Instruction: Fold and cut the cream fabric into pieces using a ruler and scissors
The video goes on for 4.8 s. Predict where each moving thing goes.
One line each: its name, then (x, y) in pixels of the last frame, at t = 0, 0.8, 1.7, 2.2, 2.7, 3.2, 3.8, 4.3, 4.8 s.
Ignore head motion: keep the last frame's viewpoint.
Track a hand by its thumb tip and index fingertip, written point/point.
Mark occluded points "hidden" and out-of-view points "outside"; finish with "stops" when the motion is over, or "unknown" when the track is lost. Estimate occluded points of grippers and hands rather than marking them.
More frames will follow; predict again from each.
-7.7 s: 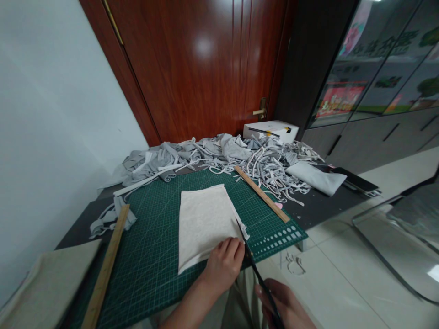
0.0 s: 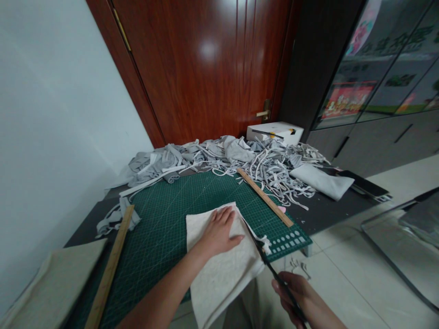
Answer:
black scissors: (272, 269) (274, 271) (266, 259) (267, 260) (269, 264) (272, 265) (265, 257) (264, 253) (263, 252)
right hand: (267, 277)/(278, 295) (271, 278)/(280, 297) (261, 263)/(272, 278) (260, 265)/(271, 279) (266, 270)/(277, 288) (267, 271)/(279, 290) (258, 261)/(267, 272) stops

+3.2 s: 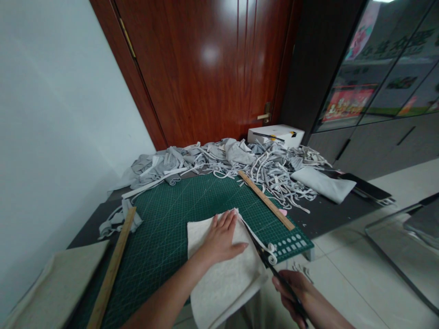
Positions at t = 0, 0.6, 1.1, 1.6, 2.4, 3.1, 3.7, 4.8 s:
black scissors: (273, 269) (266, 260) (264, 257) (264, 257) (262, 251) (261, 249) (262, 249) (261, 230)
thin cream fabric strip: (269, 250) (269, 250) (269, 250) (269, 250) (269, 250) (269, 250) (269, 250) (265, 224)
right hand: (268, 275)/(280, 294) (259, 264)/(269, 276) (258, 262)/(267, 273) (256, 262)/(267, 274) (253, 255)/(265, 265) (252, 253)/(263, 263) (256, 251)/(266, 263) (253, 236)/(267, 247)

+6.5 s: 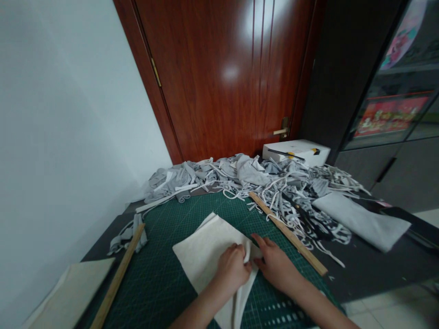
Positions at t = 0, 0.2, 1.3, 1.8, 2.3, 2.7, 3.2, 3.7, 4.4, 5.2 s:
folded cream fabric: (215, 263) (223, 268) (218, 252) (232, 246) (229, 244) (231, 254) (239, 259) (240, 262) (243, 272) (248, 274)
left hand: (245, 264)/(247, 260) (245, 260)/(245, 250) (202, 212)/(202, 202) (195, 218)/(193, 217) (183, 215)/(186, 220) (184, 216)/(186, 225) (196, 229)/(194, 230) (196, 230)/(196, 224) (198, 257)/(207, 251) (200, 255)/(204, 256)
right hand: (259, 260)/(250, 235) (254, 251)/(248, 238) (263, 255)/(272, 254) (270, 221)/(270, 223) (266, 220)/(265, 223) (272, 234)/(278, 230) (284, 230)/(286, 225) (286, 237)/(282, 233) (288, 247)/(290, 246) (293, 241)/(288, 240)

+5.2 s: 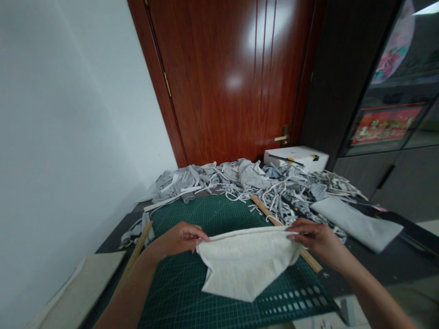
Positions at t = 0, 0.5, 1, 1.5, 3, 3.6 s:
folded cream fabric: (248, 262) (247, 262) (241, 258) (236, 245) (232, 268) (232, 268)
left hand: (206, 243)/(209, 246) (199, 245)/(201, 248) (198, 236)/(196, 236) (185, 222)/(189, 219) (240, 248)/(242, 234) (236, 254)/(238, 238)
right hand: (288, 235)/(284, 236) (288, 238)/(291, 241) (290, 236)/(295, 239) (288, 236)/(287, 243) (262, 233)/(264, 235) (236, 253)/(237, 240)

